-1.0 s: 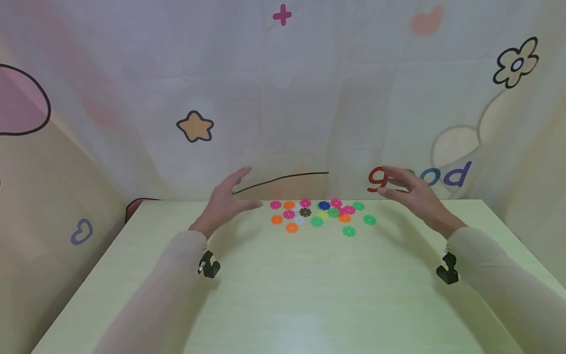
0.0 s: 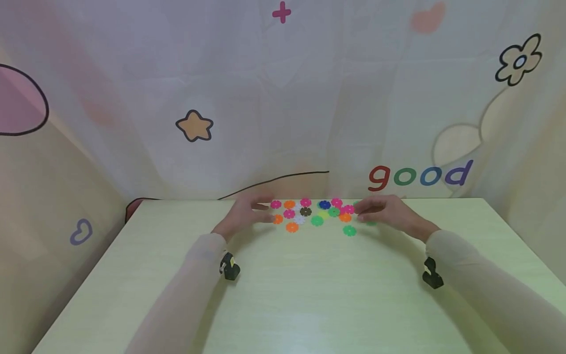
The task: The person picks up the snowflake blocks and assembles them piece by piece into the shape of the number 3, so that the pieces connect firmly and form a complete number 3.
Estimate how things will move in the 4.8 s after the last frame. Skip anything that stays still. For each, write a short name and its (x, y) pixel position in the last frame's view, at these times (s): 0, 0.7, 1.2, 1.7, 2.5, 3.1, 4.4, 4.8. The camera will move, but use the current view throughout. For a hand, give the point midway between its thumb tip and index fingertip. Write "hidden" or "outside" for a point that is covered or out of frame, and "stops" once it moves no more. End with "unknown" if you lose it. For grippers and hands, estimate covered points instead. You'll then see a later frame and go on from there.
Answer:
orange snowflake block: (278, 219) (278, 219) (280, 220) (278, 221) (285, 211) (294, 214) (305, 216) (304, 218)
green snowflake block: (349, 230) (349, 230) (349, 230) (349, 228) (345, 207) (331, 208) (317, 216) (315, 217)
left hand: (278, 205) (282, 215) (284, 217) (282, 218) (288, 209) (296, 211) (304, 213) (304, 213)
right hand: (354, 211) (348, 223) (348, 225) (350, 224) (347, 204) (333, 205) (322, 216) (320, 218)

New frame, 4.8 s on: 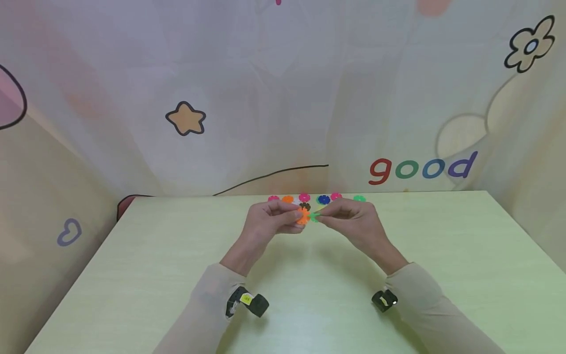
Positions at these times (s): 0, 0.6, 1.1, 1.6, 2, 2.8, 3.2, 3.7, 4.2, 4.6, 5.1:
green snowflake block: (315, 214) (317, 211) (308, 215) (303, 220) (300, 221) (302, 222) (301, 225) (298, 227) (304, 230) (308, 233) (308, 236)
green snowflake block: (370, 214) (370, 214) (370, 214) (370, 214) (370, 214) (370, 216) (354, 202) (325, 204) (319, 210) (318, 210) (316, 214)
right hand: (319, 215) (320, 213) (329, 209) (358, 197) (364, 203) (366, 214) (350, 206) (329, 200) (324, 206) (323, 208) (320, 213)

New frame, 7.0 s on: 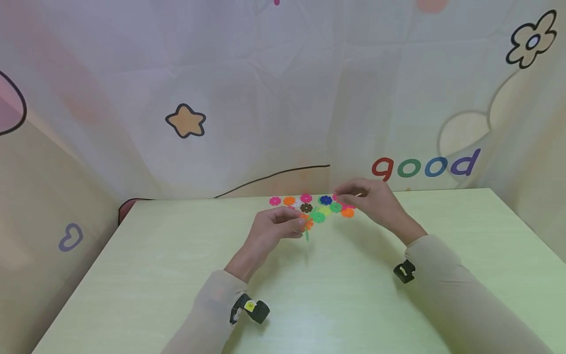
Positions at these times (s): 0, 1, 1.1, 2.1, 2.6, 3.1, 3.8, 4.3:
orange snowflake block: (306, 223) (303, 221) (303, 221) (305, 224) (306, 223) (306, 224) (308, 228) (306, 235)
green snowflake block: (307, 235) (306, 233) (306, 234) (308, 237) (307, 237) (306, 238) (312, 241) (315, 244)
green snowflake block: (312, 213) (307, 210) (307, 210) (310, 214) (313, 214) (312, 215) (311, 216) (306, 223)
pink snowflake block: hidden (352, 204) (352, 204) (331, 195) (319, 201) (316, 204) (310, 204) (305, 210)
right hand: (336, 196) (349, 203) (349, 203) (333, 192) (322, 198) (319, 202) (315, 201) (311, 209)

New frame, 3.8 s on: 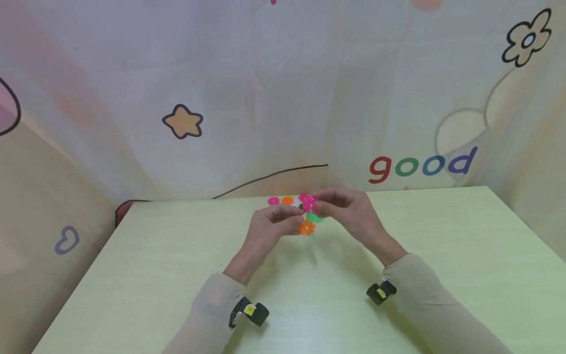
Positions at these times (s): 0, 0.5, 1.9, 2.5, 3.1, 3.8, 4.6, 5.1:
orange snowflake block: (307, 228) (305, 235) (298, 232) (297, 232) (298, 235) (298, 237) stops
green snowflake block: (311, 241) (315, 244) (308, 240) (307, 241) (307, 244) (306, 249) stops
green snowflake block: (310, 216) (305, 223) (299, 221) (298, 221) (299, 223) (299, 225) stops
pink snowflake block: (309, 204) (304, 210) (300, 210) (299, 210) (299, 211) (302, 213) stops
green snowflake block: (335, 208) (335, 208) (335, 208) (335, 208) (321, 199) (313, 203) (309, 208) (310, 207)
right hand: (314, 201) (310, 209) (335, 198) (334, 204) (325, 197) (318, 202) (314, 207) (314, 206)

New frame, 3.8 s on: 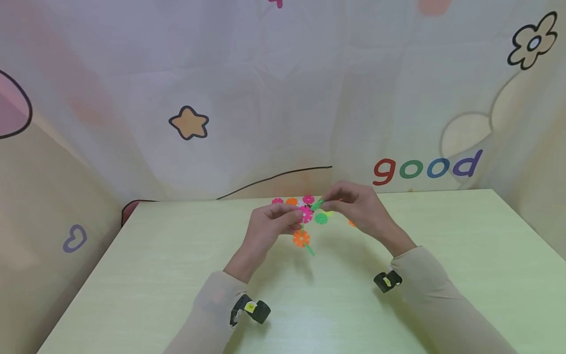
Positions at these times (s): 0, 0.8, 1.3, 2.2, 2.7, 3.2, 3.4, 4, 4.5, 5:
orange snowflake block: (302, 238) (300, 241) (302, 241) (313, 242) (313, 241) (312, 241) (312, 242) (305, 242) stops
green snowflake block: (310, 250) (308, 253) (310, 253) (326, 247) (326, 246) (325, 246) (325, 247) (317, 249) stops
green snowflake block: (317, 205) (313, 209) (314, 208) (307, 210) stops
pink snowflake block: (345, 210) (345, 210) (345, 210) (345, 210) (345, 210) (344, 210) (344, 209) (340, 199) (338, 196) (328, 195)
right hand: (323, 203) (318, 208) (318, 207) (327, 195) (342, 199) (341, 208) (341, 207) (341, 195) (340, 192) (331, 191)

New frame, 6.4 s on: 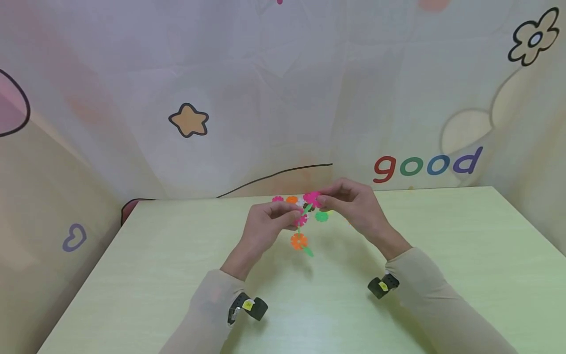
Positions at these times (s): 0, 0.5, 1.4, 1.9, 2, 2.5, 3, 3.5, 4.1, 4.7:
orange snowflake block: (299, 241) (301, 239) (307, 237) (305, 236) (305, 236) (307, 236) (308, 240) (311, 248) (311, 253) (309, 255)
green snowflake block: (308, 252) (311, 248) (320, 238) (318, 236) (319, 236) (320, 237) (321, 240) (324, 249) (325, 255) (323, 258)
green snowflake block: (299, 230) (299, 228) (300, 231) (298, 231) (298, 230) (300, 232) (301, 234) (303, 240) (303, 245) (301, 246)
pink snowflake block: (301, 219) (301, 218) (292, 224) (290, 224) (290, 224) (292, 225) (293, 226) (295, 230) stops
green snowflake block: (307, 207) (305, 208) (292, 214) (290, 214) (290, 214) (291, 214) (292, 216) (294, 220) stops
pink snowflake block: (313, 200) (311, 198) (292, 204) (291, 202) (291, 203) (291, 203) (292, 205) (295, 207) stops
green snowflake block: (322, 216) (322, 216) (322, 216) (322, 216) (320, 216) (320, 215) (313, 198) (312, 196) (306, 199) (305, 200)
left hand: (302, 211) (301, 209) (292, 204) (290, 201) (290, 201) (290, 202) (291, 203) (293, 205) stops
right hand: (319, 197) (314, 196) (307, 192) (319, 206) (320, 209) (322, 211) (318, 197) (318, 195) (313, 199) (310, 202)

